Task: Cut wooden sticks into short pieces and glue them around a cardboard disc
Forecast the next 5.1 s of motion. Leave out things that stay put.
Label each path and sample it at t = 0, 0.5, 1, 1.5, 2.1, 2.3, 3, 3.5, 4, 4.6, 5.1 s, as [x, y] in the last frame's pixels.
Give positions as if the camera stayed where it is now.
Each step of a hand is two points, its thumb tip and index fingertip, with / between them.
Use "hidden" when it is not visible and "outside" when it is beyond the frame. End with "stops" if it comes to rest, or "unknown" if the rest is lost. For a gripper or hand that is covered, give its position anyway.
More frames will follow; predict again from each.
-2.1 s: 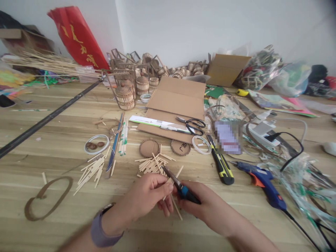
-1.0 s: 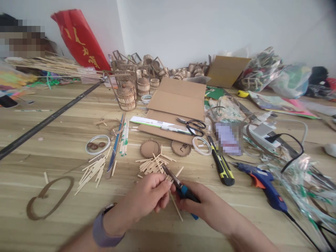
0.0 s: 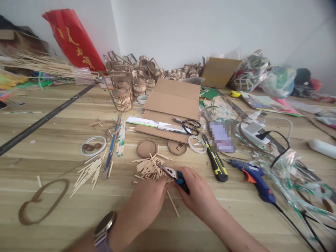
blue-handled pliers: [178, 178] [177, 179] [179, 179] [178, 194] [181, 180] [180, 179] [174, 180] [187, 172] [182, 182] [182, 181] [180, 179]
bunch of short wooden sticks: [168, 182] [168, 186] [168, 191] [168, 197] [170, 192] [166, 183] hidden hidden hidden hidden hidden
long wooden stick: [173, 203] [173, 203] [173, 203] [173, 203] [173, 203] [173, 203] [181, 208] [180, 162] [158, 157] [145, 149] [146, 151]
left hand: [165, 184]/[168, 184] [158, 185]/[162, 188] [164, 186]/[165, 192] [178, 188]/[176, 193] [181, 189]/[176, 204] [174, 181]/[169, 195] [143, 160]/[145, 158] [179, 186]/[181, 206] [169, 170]/[170, 179] [164, 166]/[167, 175] [169, 172]/[173, 180]
right hand: [177, 181]/[175, 179] [176, 183]/[176, 184] [177, 184]/[178, 186] [172, 196]/[172, 194] [170, 197]/[171, 181] [169, 192]/[171, 179] [172, 186]/[169, 183] [174, 177]/[178, 180] [168, 184]/[174, 175] [171, 181]/[170, 176] [164, 183]/[167, 177]

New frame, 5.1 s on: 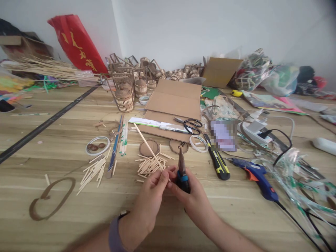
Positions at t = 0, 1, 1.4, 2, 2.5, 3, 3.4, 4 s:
blue-handled pliers: [183, 177] [186, 176] [185, 178] [174, 186] [186, 180] [186, 186] [186, 187] [185, 188]
long wooden stick: [150, 149] [153, 154] [147, 148] [157, 149] [167, 150] [177, 162] [178, 166] [180, 167]
left hand: [172, 170]/[176, 178] [170, 168]/[171, 172] [166, 167]/[169, 172] [170, 168]/[174, 176] [171, 172]/[170, 184] [177, 184]/[177, 197] [178, 187]/[179, 201] [179, 188]/[173, 208]
right hand: [167, 181]/[170, 175] [170, 182]/[177, 178] [171, 181]/[175, 181] [172, 198]/[168, 194] [188, 194]/[182, 190] [190, 202]/[180, 196] [192, 205]/[179, 197] [195, 209]/[177, 195]

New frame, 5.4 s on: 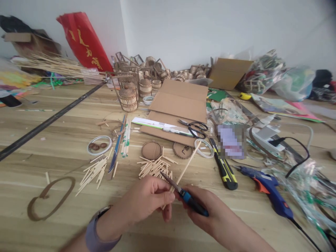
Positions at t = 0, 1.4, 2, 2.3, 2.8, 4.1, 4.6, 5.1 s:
blue-handled pliers: [186, 196] [188, 191] [187, 185] [184, 185] [187, 185] [190, 188] [184, 188] [190, 191]
long wooden stick: [183, 174] [178, 150] [198, 174] [197, 178] [195, 177] [179, 173] [173, 168] [167, 163]
left hand: [177, 195]/[173, 208] [172, 173]/[171, 185] [170, 191]/[175, 195] [169, 191]/[172, 196] [174, 192]/[173, 203] [183, 185]/[178, 198] [184, 181]/[183, 189] [171, 171]/[170, 182]
right hand: [193, 212]/[180, 207] [188, 208]/[179, 196] [186, 188]/[180, 184] [186, 191]/[181, 187] [184, 189]/[184, 190] [180, 192]/[182, 186] [174, 198]/[179, 182] [186, 195]/[184, 200]

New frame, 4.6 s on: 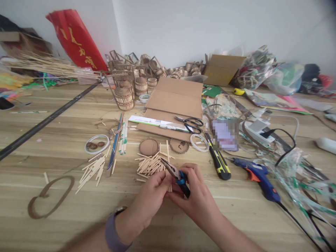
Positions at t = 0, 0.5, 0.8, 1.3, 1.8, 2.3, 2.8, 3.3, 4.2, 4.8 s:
blue-handled pliers: [180, 180] [185, 182] [182, 186] [182, 188] [182, 189] [184, 191] [181, 186] [182, 187] [187, 180] [185, 176]
long wooden stick: [169, 162] [163, 158] [167, 162] [176, 174] [176, 175] [178, 174] [178, 170] [177, 170] [168, 150] [179, 176]
left hand: [179, 173]/[179, 181] [167, 164]/[166, 175] [168, 170]/[168, 180] [178, 182]/[175, 197] [180, 183]/[176, 199] [180, 184]/[176, 202] [176, 177]/[172, 191] [175, 176]/[172, 192] [163, 163]/[164, 177] [168, 183]/[171, 189]
right hand: [171, 190]/[175, 175] [181, 185]/[180, 191] [181, 192]/[179, 200] [182, 199]/[177, 202] [178, 203]/[176, 201] [174, 202]/[177, 200] [176, 198]/[169, 194] [175, 198]/[169, 192] [179, 185]/[179, 185] [182, 178]/[180, 176]

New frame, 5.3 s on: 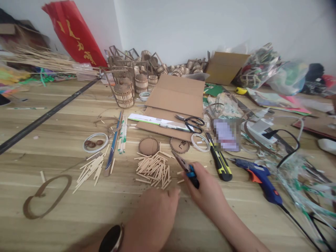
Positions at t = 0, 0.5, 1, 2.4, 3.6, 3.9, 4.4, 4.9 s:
blue-handled pliers: [190, 173] [184, 186] [184, 188] [188, 185] [185, 189] stops
long wooden stick: [182, 181] [173, 189] [171, 187] [164, 168] [173, 183] stops
left hand: [170, 191]/[171, 201] [179, 178]/[176, 190] [184, 186]/[177, 199] [171, 170]/[167, 181] [182, 181]/[178, 197] [182, 182]/[179, 197] [182, 182]/[177, 197] [180, 181]/[175, 197]
right hand: [184, 173]/[185, 175] [182, 192]/[172, 176] [181, 192]/[171, 174] [184, 188]/[178, 193] [181, 196]/[178, 204] [181, 195]/[178, 202] [178, 196]/[176, 200] [178, 197]/[179, 201]

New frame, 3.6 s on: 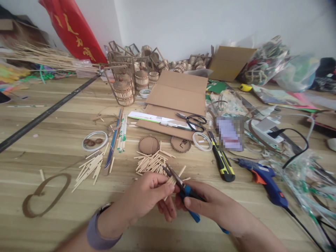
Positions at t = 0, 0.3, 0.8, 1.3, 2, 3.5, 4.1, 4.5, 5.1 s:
left hand: [182, 183]/[177, 199] [182, 184]/[178, 199] [182, 183]/[177, 199] [180, 183]/[175, 198] [180, 182]/[171, 200] [173, 176]/[172, 193] [174, 180]/[165, 196] stops
right hand: [181, 199]/[178, 206] [180, 198]/[178, 203] [177, 198]/[176, 202] [177, 199]/[178, 203] [176, 201]/[177, 200] [176, 198]/[174, 196] [176, 198]/[178, 200] [176, 199]/[176, 199] [179, 202]/[178, 202]

